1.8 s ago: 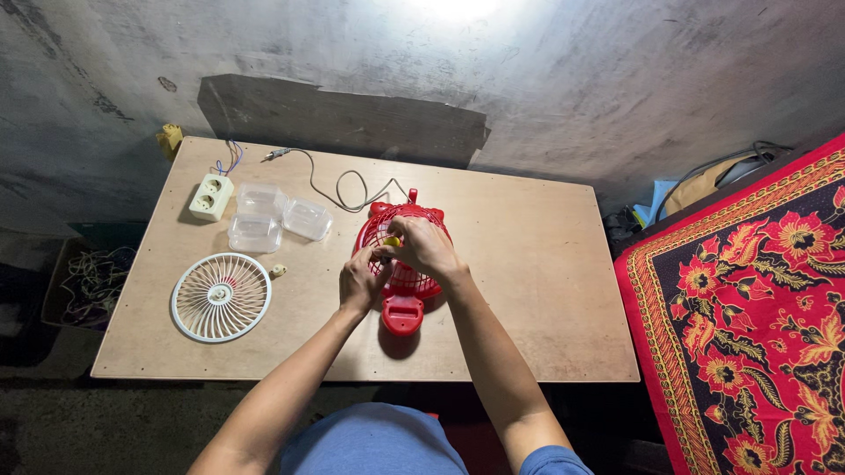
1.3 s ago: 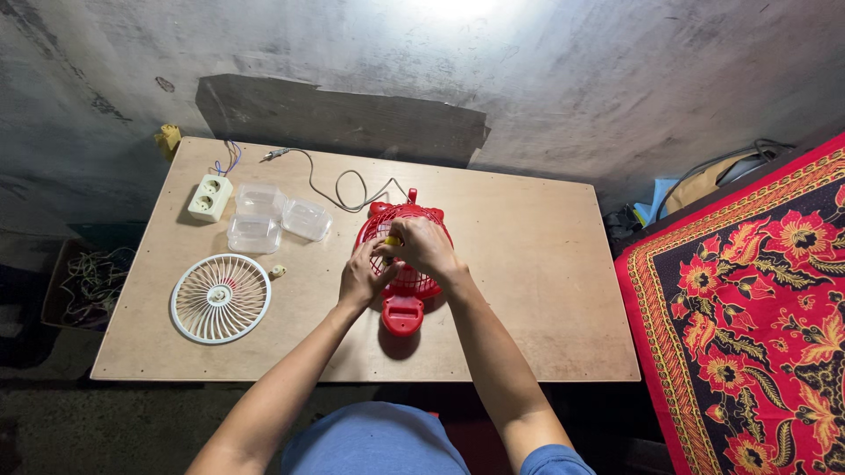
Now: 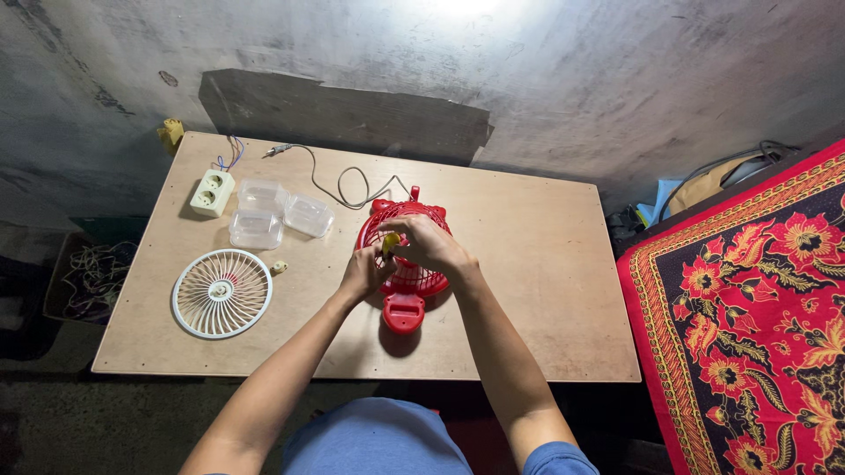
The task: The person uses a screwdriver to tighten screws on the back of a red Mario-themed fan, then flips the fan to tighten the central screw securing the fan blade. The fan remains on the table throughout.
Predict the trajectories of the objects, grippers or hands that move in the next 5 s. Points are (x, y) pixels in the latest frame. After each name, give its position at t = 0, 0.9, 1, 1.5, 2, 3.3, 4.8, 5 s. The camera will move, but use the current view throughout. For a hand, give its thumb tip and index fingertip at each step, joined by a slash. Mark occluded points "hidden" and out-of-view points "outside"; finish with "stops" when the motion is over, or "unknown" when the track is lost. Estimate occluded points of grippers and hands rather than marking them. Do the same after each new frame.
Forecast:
left hand: (395, 262)/(392, 253) (394, 259)/(390, 238) (403, 263)/(385, 232) (390, 258)/(385, 249) (401, 261)/(382, 240) (390, 259)/(383, 240) (390, 261)/(390, 244) (401, 263)/(384, 231)
right hand: (388, 248)/(377, 225) (393, 251)/(383, 232) (389, 249)/(396, 233) (390, 252)/(381, 219) (381, 248)/(402, 237) (387, 248)/(379, 230) (386, 255)/(377, 230) (388, 247)/(395, 234)

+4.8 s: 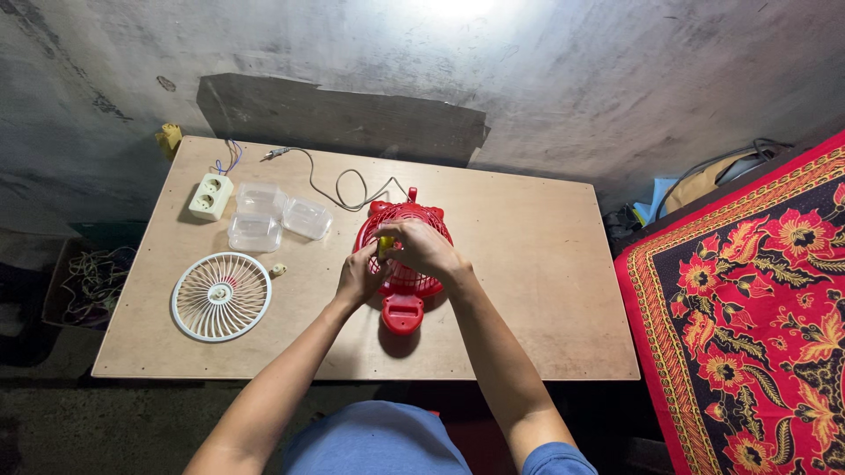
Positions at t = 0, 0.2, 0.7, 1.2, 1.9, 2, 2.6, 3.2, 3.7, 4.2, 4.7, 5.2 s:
right hand: (386, 256)/(376, 232) (388, 248)/(395, 235) (385, 252)/(381, 222) (378, 248)/(402, 238) (382, 251)/(399, 237) (381, 250)/(400, 240) (385, 252)/(391, 239) (389, 256)/(380, 237) (381, 248)/(394, 232) (382, 248)/(394, 237) (384, 253)/(379, 224) (377, 245)/(398, 237)

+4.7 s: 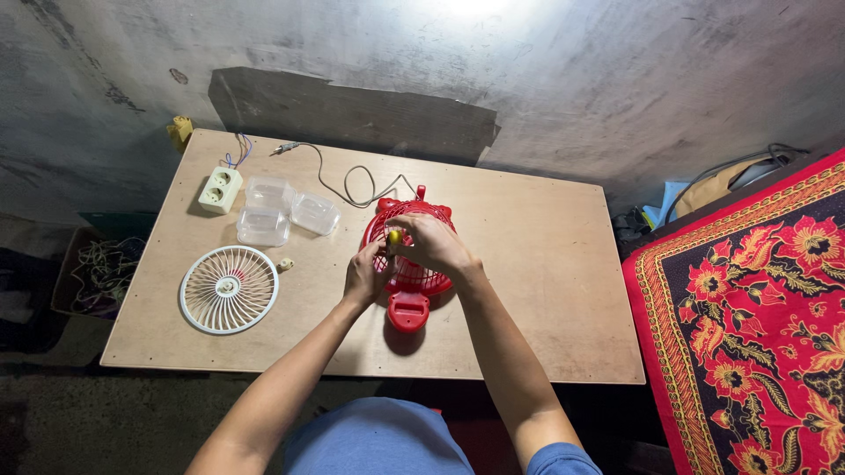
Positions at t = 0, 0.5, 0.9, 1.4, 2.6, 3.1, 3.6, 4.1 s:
yellow and black screwdriver: (392, 241) (395, 239) (394, 243) (394, 240) (391, 240) (407, 236) (444, 260) (510, 261)
left hand: (394, 259)/(389, 247) (410, 262)/(384, 239) (394, 259)/(391, 245) (404, 259)/(385, 244) (397, 262)/(389, 243) (362, 252)/(369, 241) (414, 249)/(421, 243) (485, 265)/(477, 235)
right hand: (391, 250)/(386, 222) (384, 242)/(405, 235) (396, 251)/(389, 220) (387, 243)/(405, 233) (390, 252)/(383, 227) (416, 242)/(414, 223) (440, 265)/(437, 251) (504, 263)/(509, 253)

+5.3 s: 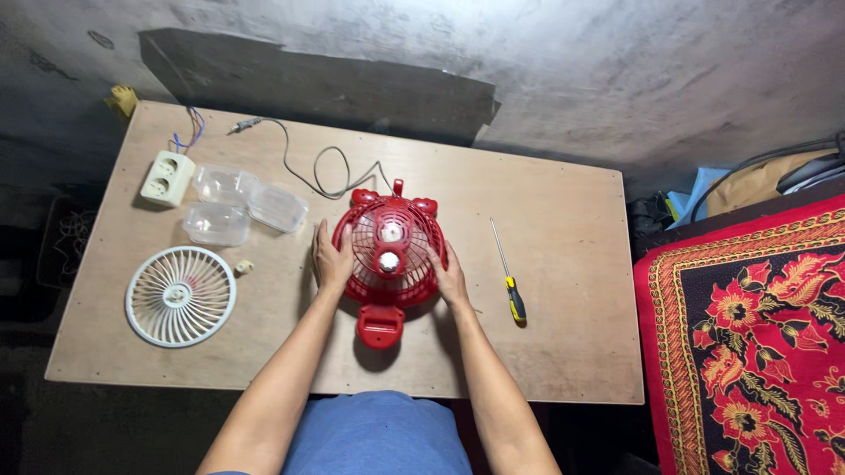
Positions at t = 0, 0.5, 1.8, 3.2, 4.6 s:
red Mario-themed fan: (389, 256) (387, 255) (403, 214) (400, 225) (400, 225)
small white fan blade cap: (243, 268) (243, 268) (243, 268) (243, 268) (303, 220)
left hand: (349, 226)/(322, 215) (339, 218)/(337, 220) (353, 187)/(347, 188) (324, 223)/(309, 204) (297, 226)/(290, 209)
right hand: (428, 247)/(443, 233) (446, 239)/(435, 231) (465, 209)/(473, 201) (394, 210)/(399, 191) (327, 232)/(324, 215)

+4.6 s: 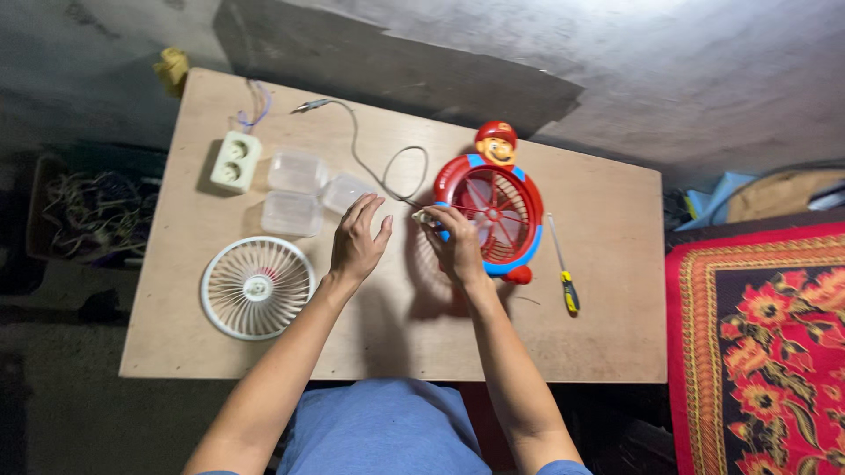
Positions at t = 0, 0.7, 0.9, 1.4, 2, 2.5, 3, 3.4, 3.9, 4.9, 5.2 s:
yellow and black screwdriver: (566, 281) (566, 281) (566, 281) (566, 281) (560, 274) (555, 269) (604, 249) (634, 220) (604, 180) (585, 178) (578, 176)
small white fan blade cap: (421, 216) (501, 204) (497, 207) (497, 210) (502, 212) (506, 213) (506, 213) (506, 213) (497, 213) (482, 213) (481, 213)
left hand: (389, 217)/(379, 198) (475, 219)/(474, 196) (477, 223)/(477, 199) (473, 226)/(477, 206) (526, 225)/(529, 200) (560, 248)/(563, 226) (575, 226)/(592, 215) (582, 211)/(579, 206) (555, 192)/(553, 184) (479, 222)/(478, 207) (478, 223)/(480, 207)
right hand: (424, 226)/(424, 209) (495, 210)/(496, 198) (490, 215)/(490, 201) (487, 217)/(487, 206) (551, 225)/(555, 210) (546, 266)/(553, 261) (593, 249)/(593, 241) (629, 228)/(636, 217) (593, 178)/(591, 170) (565, 183)/(573, 170) (556, 183)/(561, 171)

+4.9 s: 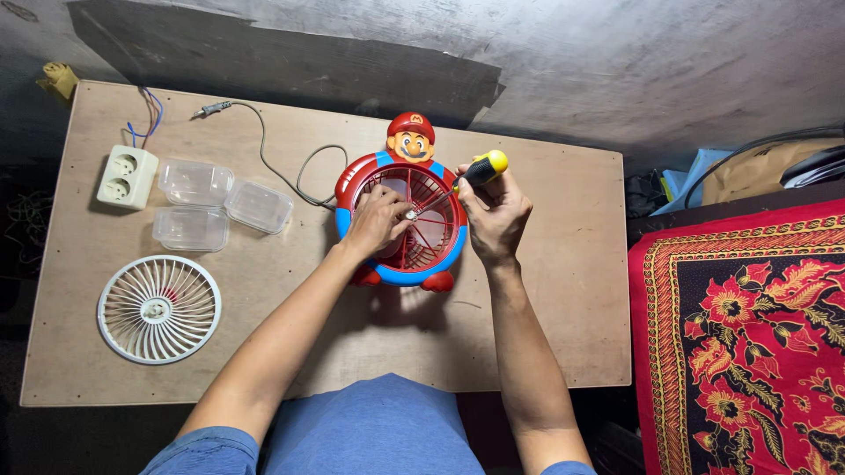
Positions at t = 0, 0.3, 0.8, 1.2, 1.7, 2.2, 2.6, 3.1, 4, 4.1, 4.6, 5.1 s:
yellow and black screwdriver: (475, 175) (466, 173) (459, 176) (454, 180) (449, 184) (454, 182) (467, 172) (459, 174) (458, 179) (461, 180) (467, 176) (469, 185)
left hand: (410, 223)/(408, 208) (408, 224)/(411, 208) (409, 226)/(414, 209) (413, 228)/(416, 207) (430, 200)/(434, 200) (440, 204)/(434, 191) (458, 180)/(446, 161) (447, 184)/(457, 168) (442, 189)/(451, 173) (445, 195)/(454, 154) (452, 187)/(445, 176) (449, 201)/(454, 166)
right hand: (464, 181)/(473, 165) (453, 181)/(458, 168) (445, 183)/(453, 168) (435, 187)/(454, 172) (430, 196)/(460, 164) (453, 184)/(455, 165) (449, 167)/(481, 161) (458, 174)/(449, 152) (457, 182)/(449, 163) (457, 183)/(452, 162) (452, 179)/(468, 149) (463, 185)/(462, 164)

